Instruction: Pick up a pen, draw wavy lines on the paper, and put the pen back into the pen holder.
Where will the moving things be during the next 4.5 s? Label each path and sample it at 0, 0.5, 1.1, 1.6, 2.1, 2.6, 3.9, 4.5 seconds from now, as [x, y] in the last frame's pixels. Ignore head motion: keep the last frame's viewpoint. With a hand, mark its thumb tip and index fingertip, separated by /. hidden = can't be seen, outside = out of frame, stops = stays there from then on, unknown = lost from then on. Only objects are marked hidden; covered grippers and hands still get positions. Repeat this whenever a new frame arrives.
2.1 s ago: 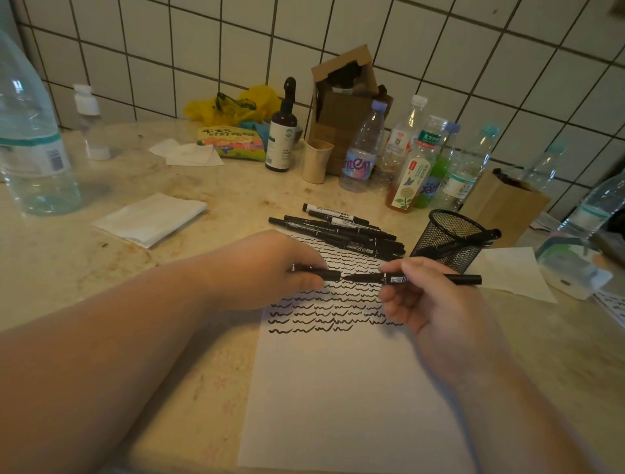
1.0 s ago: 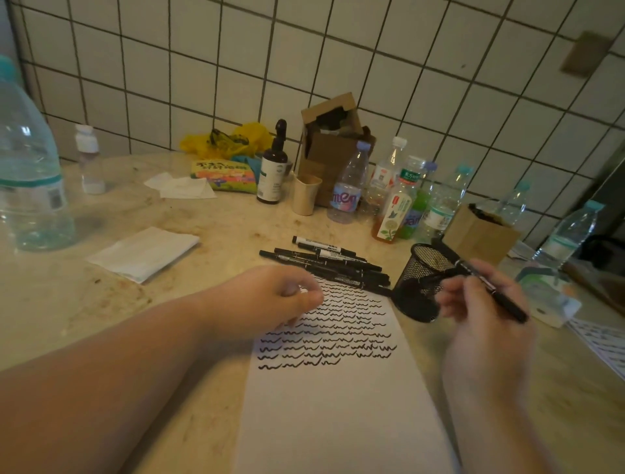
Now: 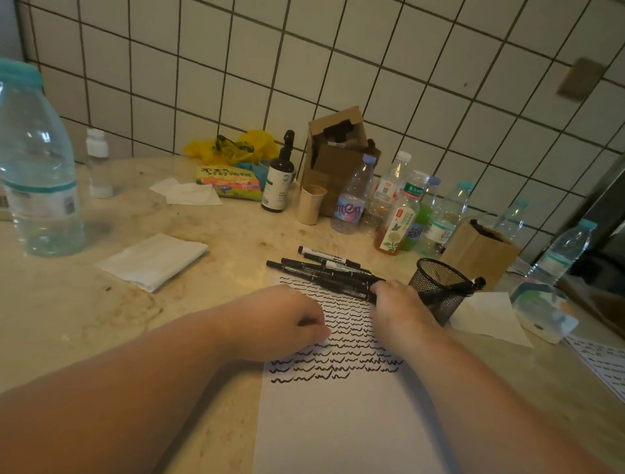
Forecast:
black marker pen: [357, 291] [359, 309] [403, 331] [420, 350] [414, 350] [410, 352] [388, 344] [455, 273]
left hand: [331, 328]/[321, 338] [331, 328]/[320, 339] [350, 338]/[348, 341] [355, 349]/[349, 366] [326, 324]/[321, 326] [324, 328]/[316, 332] [334, 343]/[337, 352] [316, 321]/[313, 330]
right hand: [377, 307]/[371, 289] [373, 313]/[369, 302] [385, 326]/[363, 319] [394, 339]/[371, 341] [390, 342]/[388, 354] [385, 346]/[385, 362] [383, 346]/[369, 337] [480, 244]/[491, 232]

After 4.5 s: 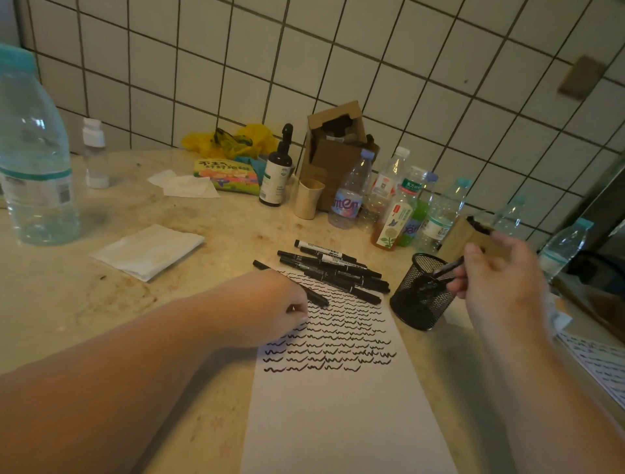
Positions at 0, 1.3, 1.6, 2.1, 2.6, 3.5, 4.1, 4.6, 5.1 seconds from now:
black marker pen: [293, 284] [433, 324] [428, 334] [424, 343] [416, 344] [406, 333] [382, 347] [474, 280] hidden
left hand: [310, 313]/[307, 322] [328, 334]/[304, 354] [326, 307]/[321, 321] [320, 317]/[306, 329] [322, 319]/[306, 330] [327, 321]/[332, 320] [330, 337]/[324, 351] [331, 316]/[331, 313] [322, 312]/[325, 317]
right hand: [475, 239]/[486, 227] [408, 306]/[388, 322] [404, 330]/[397, 326] [404, 329]/[398, 348] [396, 331]/[387, 346] [411, 325]/[387, 324] [382, 352]/[370, 340] [471, 269]/[465, 269] [359, 284]/[358, 276]

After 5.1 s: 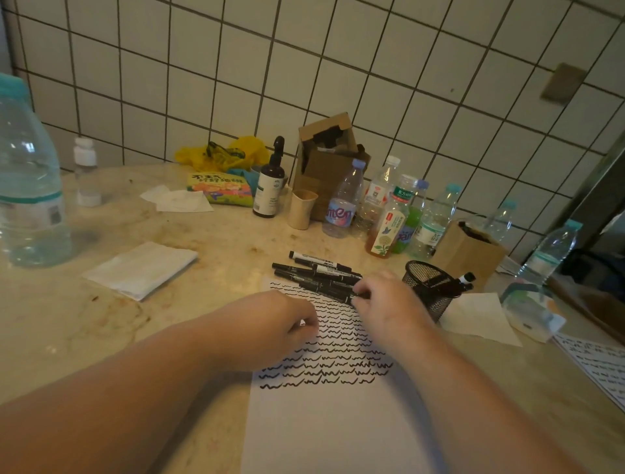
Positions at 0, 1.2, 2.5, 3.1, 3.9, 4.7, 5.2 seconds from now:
black marker pen: [337, 294] [433, 337] [446, 358] [399, 350] [397, 333] hidden hidden
black marker pen: hidden [314, 286] [314, 286] [314, 286] [314, 286] [312, 283] [313, 301]
left hand: [317, 325]/[320, 330] [323, 368]/[310, 393] [318, 339]/[299, 347] [325, 347]/[322, 346] [336, 327]/[343, 331] [312, 323]/[312, 330] [308, 318]/[309, 326]
right hand: [354, 294]/[353, 287] [400, 336]/[420, 346] [419, 345]/[412, 361] [403, 344]/[381, 342] [401, 332]/[388, 325] [346, 291]/[338, 280] [322, 312]/[329, 316]

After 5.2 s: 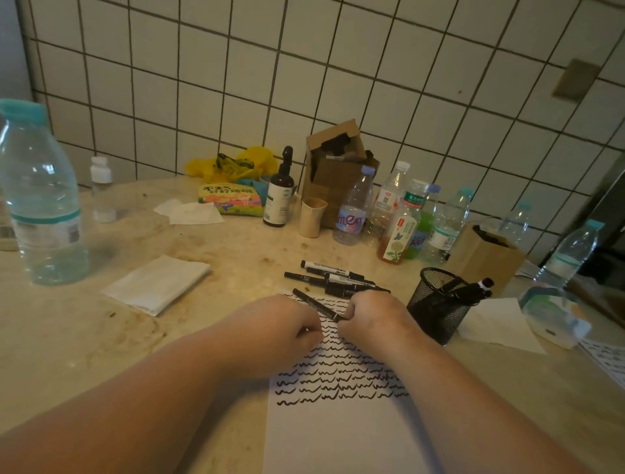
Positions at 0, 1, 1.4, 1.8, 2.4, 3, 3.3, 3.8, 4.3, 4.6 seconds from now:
black marker pen: [327, 312] [454, 350] [366, 383] [346, 400] [406, 373] [413, 351] [396, 350] [395, 370] [488, 291] [440, 284]
left hand: [323, 330]/[324, 337] [327, 339]/[311, 369] [322, 343]/[310, 351] [325, 346]/[311, 351] [327, 345]/[324, 346] [326, 344]/[331, 344] [332, 346]/[339, 340] [336, 366]/[341, 382] [339, 334]/[342, 323] [335, 333]/[339, 327]
right hand: [336, 322]/[344, 326] [425, 329]/[411, 346] [337, 367]/[329, 388] [319, 388]/[312, 403] [374, 356]/[368, 373] [410, 336]/[392, 343] [395, 340]/[384, 343] [391, 367]/[375, 367] [479, 278]/[468, 273] [474, 255]/[488, 242]

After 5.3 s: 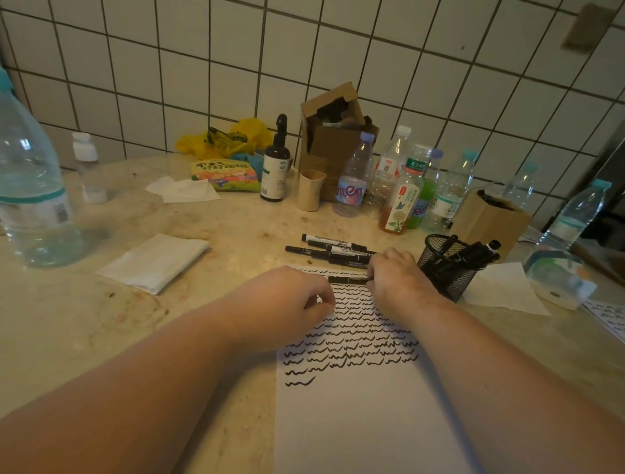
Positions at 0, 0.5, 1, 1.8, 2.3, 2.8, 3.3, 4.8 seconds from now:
black marker pen: [363, 281] [396, 281] [413, 330] [380, 352] [392, 346] [409, 316] [400, 328] hidden
left hand: [333, 304]/[339, 302] [346, 299]/[343, 304] [354, 341]/[337, 362] [326, 316]/[307, 333] [325, 316]/[307, 334] [328, 315]/[336, 319] [337, 331]/[338, 351] [336, 310]/[337, 311]
right hand: [374, 281]/[367, 267] [379, 275]/[376, 273] [369, 314]/[383, 339] [349, 344]/[347, 361] [366, 342]/[363, 359] [389, 301]/[379, 311] [374, 327]/[368, 330] [358, 268]/[357, 256]

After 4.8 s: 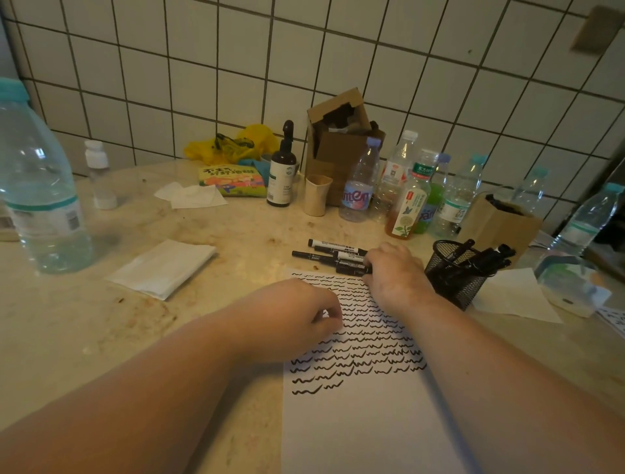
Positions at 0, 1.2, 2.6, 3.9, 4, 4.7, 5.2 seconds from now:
black marker pen: [369, 268] [430, 340] [425, 324] [492, 252] [485, 249] hidden hidden
black marker pen: hidden [379, 283] [379, 283] [379, 283] [379, 283] [369, 289] [427, 328]
left hand: [343, 317]/[344, 318] [346, 309]/[338, 331] [346, 321]/[348, 324] [352, 320]/[348, 320] [351, 320]/[347, 318] [342, 312]/[347, 312] [343, 316]/[347, 322]
right hand: [365, 274]/[364, 261] [407, 331]/[403, 344] [413, 306]/[397, 317] [487, 239]/[479, 236] [481, 233]/[492, 222] [383, 290]/[367, 273] [409, 299]/[416, 315]

